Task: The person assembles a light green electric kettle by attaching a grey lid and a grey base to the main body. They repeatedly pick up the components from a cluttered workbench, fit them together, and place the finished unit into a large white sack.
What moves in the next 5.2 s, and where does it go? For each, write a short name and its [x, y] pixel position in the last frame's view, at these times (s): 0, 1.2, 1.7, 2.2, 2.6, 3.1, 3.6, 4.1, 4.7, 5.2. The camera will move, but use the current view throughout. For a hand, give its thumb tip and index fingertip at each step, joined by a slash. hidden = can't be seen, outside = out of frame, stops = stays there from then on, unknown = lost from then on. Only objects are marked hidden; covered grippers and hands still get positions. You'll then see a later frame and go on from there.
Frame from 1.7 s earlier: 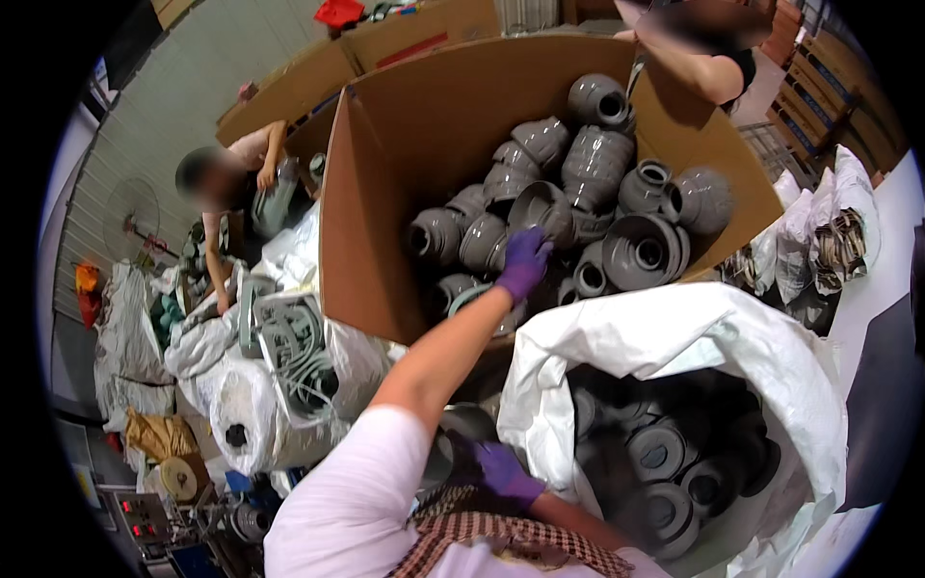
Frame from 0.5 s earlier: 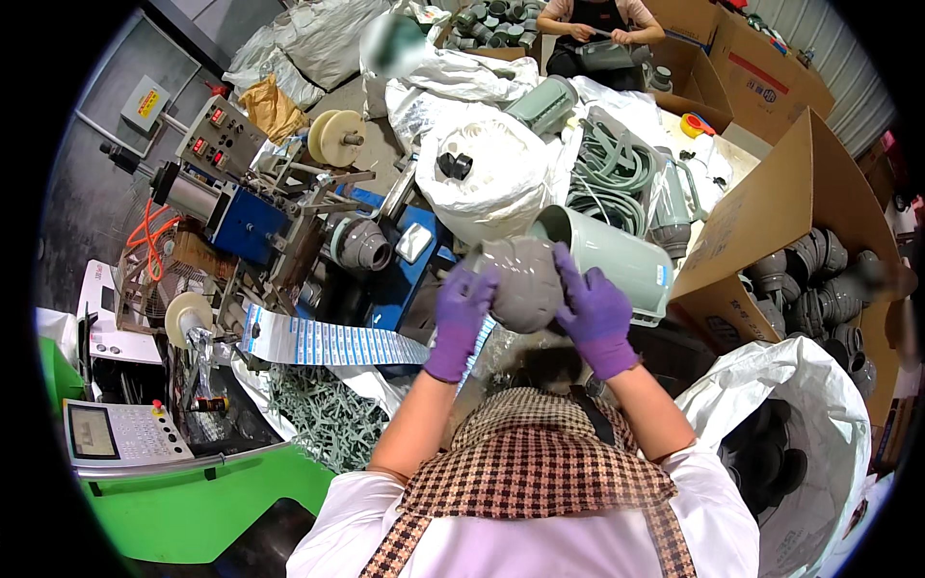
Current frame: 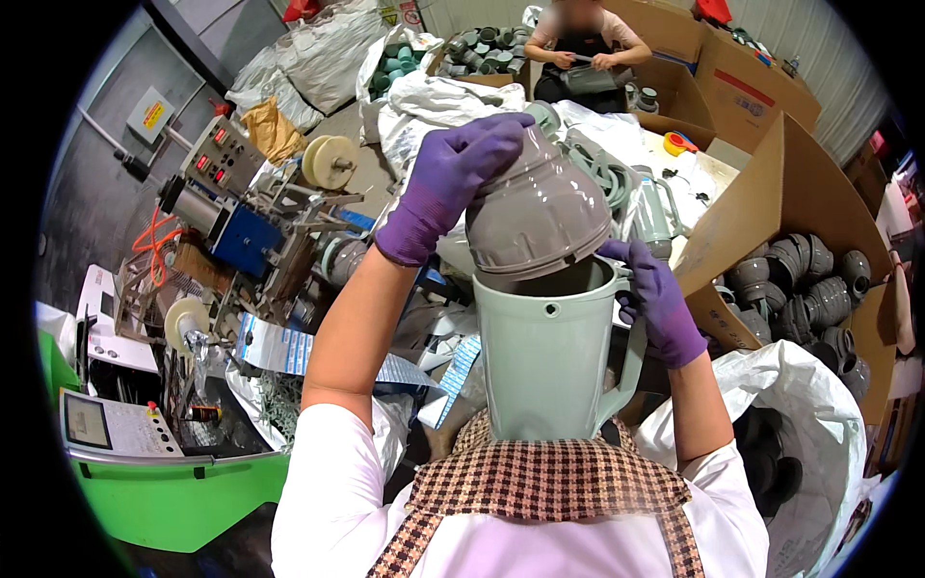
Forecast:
grey dome lid: [538, 210] [708, 210] [639, 236] [620, 244] [352, 339] [352, 491] [373, 319] [353, 260] [323, 288] [323, 288]
light green kettle body: [546, 351] [681, 319] [640, 327] [624, 335] [437, 376] [358, 403] [347, 276] [335, 256] [319, 274] [319, 274]
green kettle with grey top: [341, 260] [341, 260] [341, 260] [341, 260] [341, 260] [361, 267] [499, 334] [512, 276] [510, 218] [467, 226]
left hand: [506, 137]/[523, 135] [633, 198]/[622, 190] [598, 226]/[581, 192] [606, 220]/[594, 192] [329, 370]/[345, 334] [382, 495]/[345, 464] [397, 344]/[391, 318] [374, 272]/[371, 254] [521, 296]/[535, 242] [440, 233]/[432, 206]
right hand: [622, 264]/[597, 258] [669, 257]/[647, 256] [643, 204]/[619, 180] [589, 184]/[544, 206] [415, 291]/[417, 291] [399, 277]/[389, 253] [564, 328]/[551, 310] [588, 309]/[565, 284] [530, 273]/[519, 250] [590, 228]/[588, 219]

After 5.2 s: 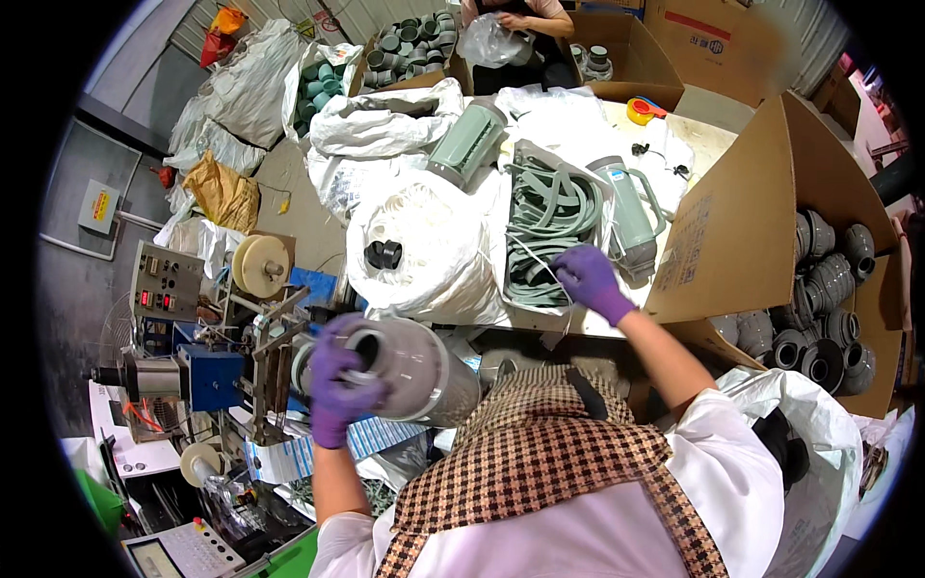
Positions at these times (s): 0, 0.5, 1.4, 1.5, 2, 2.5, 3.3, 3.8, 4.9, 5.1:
green kettle with grey top: [412, 373] [410, 347] [513, 348] [491, 361] [429, 424] [416, 466] [472, 515] [512, 450] [516, 344] [544, 355]
green arched carry handle: hidden [568, 191] [485, 154] [452, 178] [333, 330] [289, 381] [413, 527] outside [524, 360] [557, 379]
grey round base: hidden hidden hidden hidden hidden hidden hidden hidden [702, 532] [742, 509]
left hand: [387, 377]/[369, 348] [334, 245]/[362, 241] [419, 253]/[481, 204] [375, 288]/[433, 232] [282, 385]/[324, 354] [295, 450]/[306, 438] outside [460, 335]/[474, 319] [406, 367]/[416, 347] [468, 408]/[441, 376]
right hand: [560, 272]/[556, 261] [570, 213]/[574, 212] [462, 144]/[446, 136] [481, 143]/[460, 138] [392, 311]/[391, 320] [370, 391]/[361, 339] [488, 540]/[465, 525] outside [700, 554]/[701, 544] [754, 530]/[759, 515]

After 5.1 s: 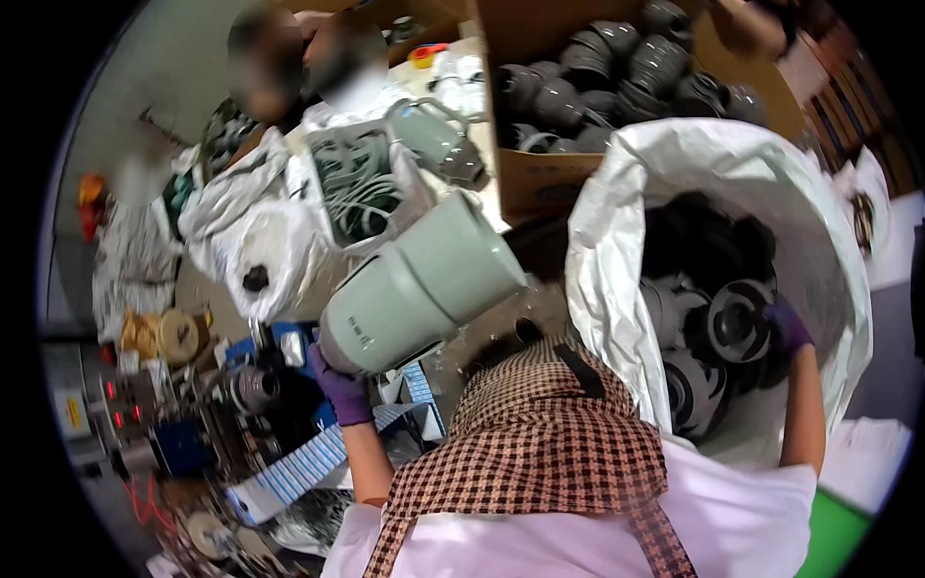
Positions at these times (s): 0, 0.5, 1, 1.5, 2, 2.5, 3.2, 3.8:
green kettle with grey top: [419, 289] [402, 307] [383, 332] [391, 187] [437, 92] [437, 107] stops
green arched carry handle: [419, 293] [424, 293] [406, 303] [433, 174] [441, 75] hidden hidden hidden
grey round base: [739, 322] [489, 185] [463, 227] [478, 254] [450, 129] [447, 110] stops
left hand: [352, 358]/[318, 343] [308, 404]/[300, 385] [304, 429]/[313, 412] [295, 343]/[287, 309] [305, 453]/[282, 447] [263, 471]/[249, 469] outside outside
right hand: [757, 327]/[751, 309] [517, 227]/[506, 179] [491, 248]/[468, 233] [476, 191]/[441, 199] [452, 128]/[445, 137] [466, 405]/[470, 400] [429, 420]/[432, 413] [445, 525]/[449, 528]

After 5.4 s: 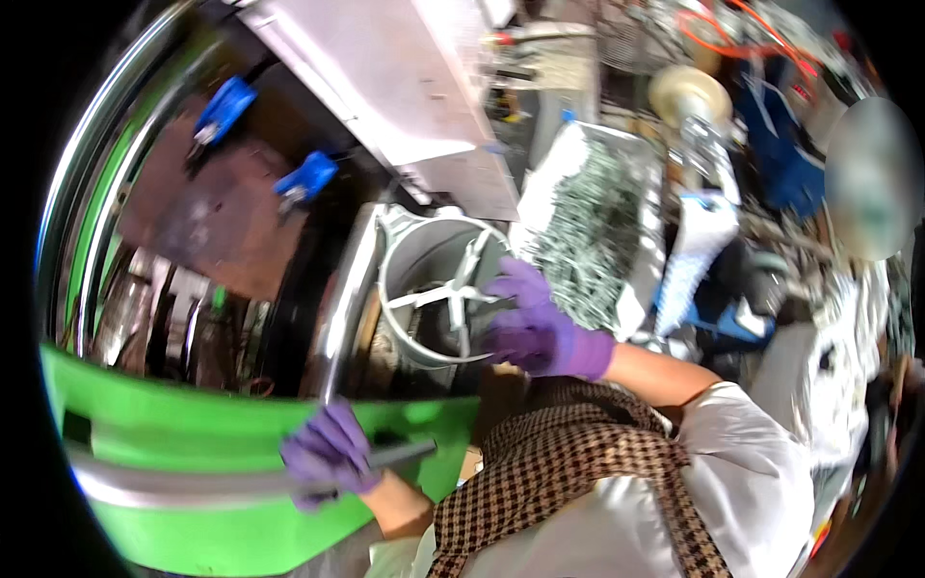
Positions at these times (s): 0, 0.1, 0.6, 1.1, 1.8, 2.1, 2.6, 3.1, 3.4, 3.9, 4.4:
green sliding machine door: [246, 484] [264, 437] [511, 198] [557, 217] [760, 331] stops
light green kettle body: [448, 292] [563, 300] [754, 412] [712, 425] [665, 490] [687, 506] [710, 529] [694, 567] outside outside [742, 525]
star-shaped plastic sprue: [454, 292] [566, 298] [757, 411] [713, 425] [673, 396] hidden hidden hidden hidden hidden hidden
grey dome lid: outside outside outside outside outside outside outside outside outside [750, 571] [835, 498]
left hand: [316, 491]/[328, 479] [341, 360]/[348, 355] [435, 60]/[438, 55] [670, 209]/[675, 195] [682, 395]/[678, 388] [582, 252]/[572, 206] outside outside outside [763, 567]/[778, 551] unknown
right hand: [498, 356]/[491, 344] [593, 368]/[591, 356] [720, 449]/[733, 440] [667, 441]/[678, 429] [687, 529]/[692, 520] [696, 533]/[702, 538] [679, 542]/[701, 544] [675, 577]/outside outside outside [773, 558]/[788, 541]

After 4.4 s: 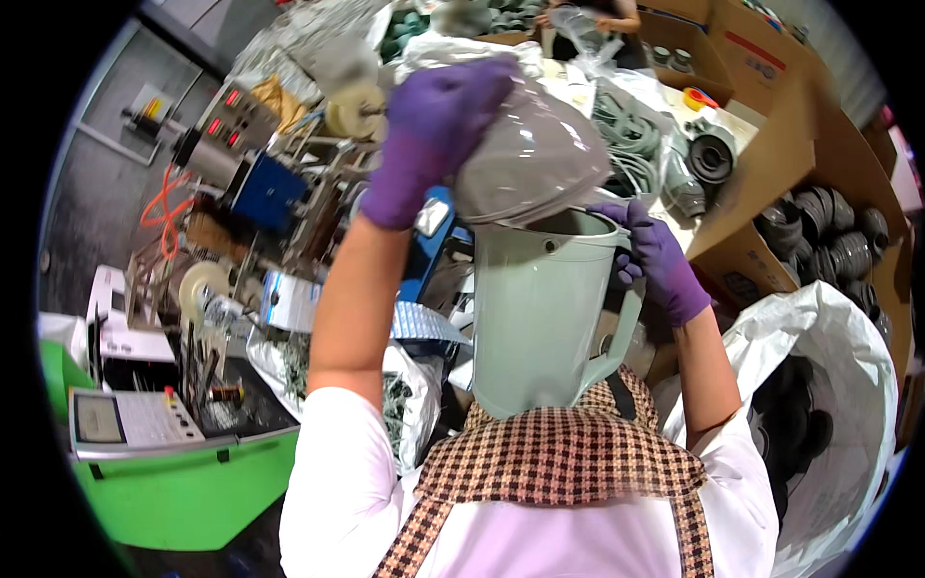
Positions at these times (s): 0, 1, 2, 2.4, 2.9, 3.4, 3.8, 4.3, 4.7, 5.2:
light green kettle body: [542, 315] [611, 259] [735, 270] [774, 269] [534, 298] [349, 459] [289, 440] [283, 413] [276, 419] [314, 354]
grey dome lid: [532, 156] [572, 191] [630, 211] [663, 169] [378, 314] [424, 525] [365, 507] [350, 492] [355, 497] [382, 459]
small blue and white sticker: hidden hidden hidden hidden hidden hidden hidden [322, 295] [314, 317] [351, 273]
left hand: [482, 98]/[492, 73] [563, 133]/[567, 122] [635, 150]/[621, 160] [645, 131]/[655, 132] [375, 296]/[362, 257] [422, 485]/[392, 493] [381, 470]/[351, 471] [374, 460]/[342, 457] [375, 463]/[341, 459] [367, 428]/[360, 403]
right hand: [623, 238]/[601, 216] [643, 233]/[614, 191] [625, 185]/[598, 166] [709, 142]/[666, 148] [602, 225]/[581, 215] [347, 294]/[318, 245] [327, 313]/[303, 266] [331, 299]/[316, 293] [310, 303]/[306, 303] [354, 264]/[354, 261]

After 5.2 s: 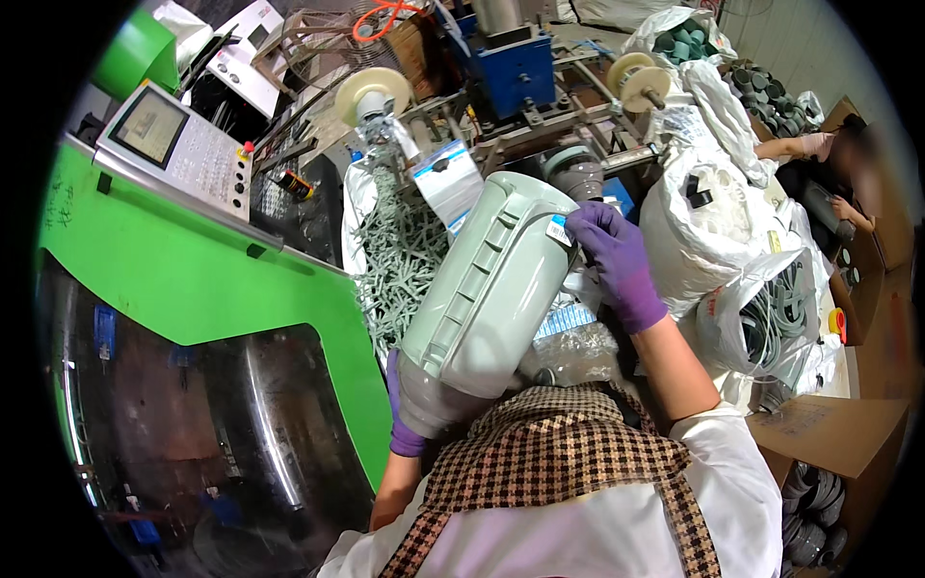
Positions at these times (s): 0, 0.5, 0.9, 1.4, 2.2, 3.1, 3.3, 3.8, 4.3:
grey dome lid: [581, 181] [581, 181] [570, 190] [679, 364] [686, 333] [670, 235] [669, 237] [759, 273] [743, 291]
light green kettle body: [571, 158] [571, 158] [560, 164] [640, 310] [667, 296] [643, 342] [643, 342] [712, 380] [691, 397]
light green kettle body: [488, 286] [534, 332] [509, 382] [535, 224] [497, 175] stops
grey dome lid: [438, 403] [522, 412] [522, 448] [574, 286] [558, 213] stops
small blue and white sticker: [559, 230] [604, 274] [525, 325] hidden hidden hidden hidden hidden hidden
green arched carry handle: hidden hidden hidden hidden hidden [773, 339] [803, 331] [811, 229] [790, 249]
left hand: [445, 363]/[448, 328] [465, 393]/[478, 380] [488, 450]/[485, 436] [542, 320]/[506, 292] [680, 278]/[707, 236] [702, 198]/[696, 210] [702, 203]/[698, 213] [783, 218]/[792, 232] [762, 233]/[775, 249]
right hand: [572, 227]/[571, 223] [607, 258]/[607, 224] [585, 210]/[606, 180] [691, 367]/[697, 343] [711, 339]/[710, 309] [769, 350]/[776, 347] [821, 334]/[823, 329] [823, 252]/[829, 246] [797, 289]/[792, 286]

